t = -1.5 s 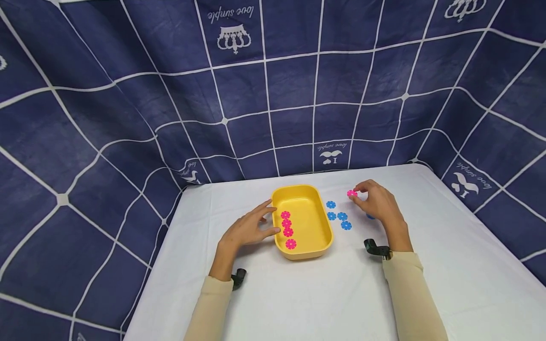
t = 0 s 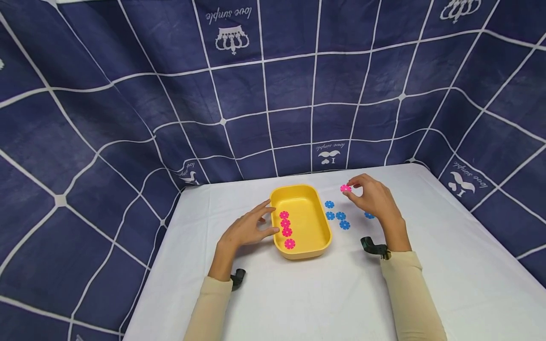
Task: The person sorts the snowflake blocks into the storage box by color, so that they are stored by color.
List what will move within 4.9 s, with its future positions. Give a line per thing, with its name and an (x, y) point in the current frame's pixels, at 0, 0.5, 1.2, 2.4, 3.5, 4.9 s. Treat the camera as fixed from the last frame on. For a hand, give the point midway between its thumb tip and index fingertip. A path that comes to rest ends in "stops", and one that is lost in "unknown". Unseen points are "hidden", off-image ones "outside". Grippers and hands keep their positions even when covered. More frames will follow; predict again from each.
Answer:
pink snowflake block: (346, 189) (329, 191) (299, 189) (283, 190) (280, 204) (282, 207)
right hand: (347, 190) (330, 192) (299, 191) (281, 192) (279, 205) (281, 208)

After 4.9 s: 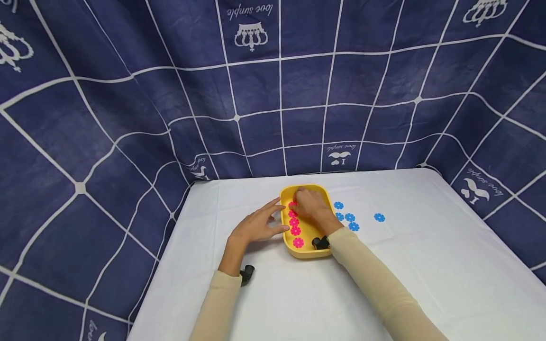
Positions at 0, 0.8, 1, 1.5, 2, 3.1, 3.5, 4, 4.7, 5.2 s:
right hand: (291, 207) (288, 205) (287, 202) (289, 193) (291, 185) (304, 186) (320, 183) (338, 183) (369, 186) (383, 190)

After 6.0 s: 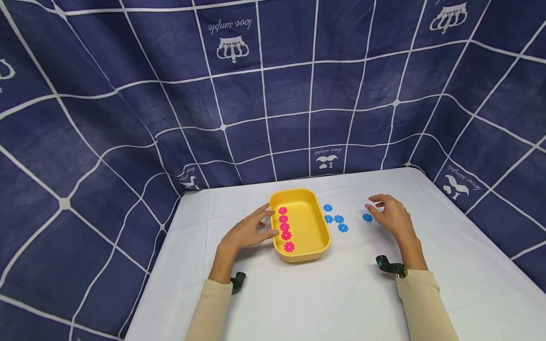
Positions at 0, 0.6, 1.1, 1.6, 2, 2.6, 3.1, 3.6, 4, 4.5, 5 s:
blue snowflake block: (368, 217) (368, 217) (367, 216) (368, 215) (368, 215) (368, 216) (368, 216) (368, 217) (368, 208) (368, 197) (365, 193)
right hand: (368, 204) (369, 211) (368, 216) (368, 217) (368, 218) (368, 219) (370, 220) (370, 218) (371, 210) (371, 199) (368, 194)

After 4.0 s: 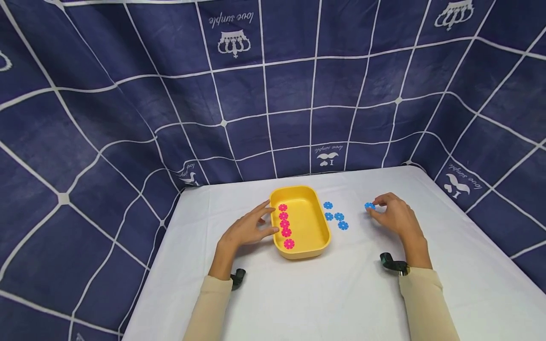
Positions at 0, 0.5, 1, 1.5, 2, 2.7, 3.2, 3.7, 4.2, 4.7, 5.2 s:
blue snowflake block: (369, 207) (369, 195) (367, 191) (359, 191) (341, 196) (311, 210) (300, 217) (295, 220) (296, 222) (297, 226) (300, 237)
right hand: (371, 208) (372, 197) (369, 192) (361, 193) (343, 198) (309, 213) (300, 221) (293, 224) (293, 225) (294, 229) (298, 241)

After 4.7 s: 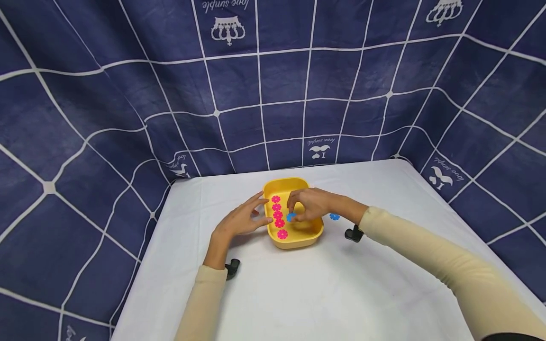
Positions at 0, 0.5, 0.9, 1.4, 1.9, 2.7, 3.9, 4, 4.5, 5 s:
blue snowflake block: (291, 217) (293, 228) (293, 231) stops
right hand: (288, 220) (291, 232) (291, 235) (291, 236) (290, 230) (285, 206) (318, 189) (322, 188) (334, 187) (333, 194)

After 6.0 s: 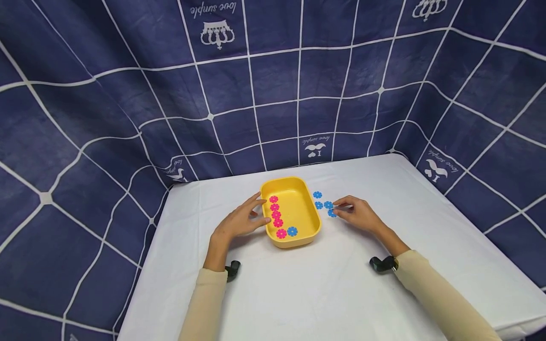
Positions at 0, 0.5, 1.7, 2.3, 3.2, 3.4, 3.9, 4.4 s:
blue snowflake block: (332, 213) (332, 212) (332, 214) (333, 214) (336, 203) (336, 201) stops

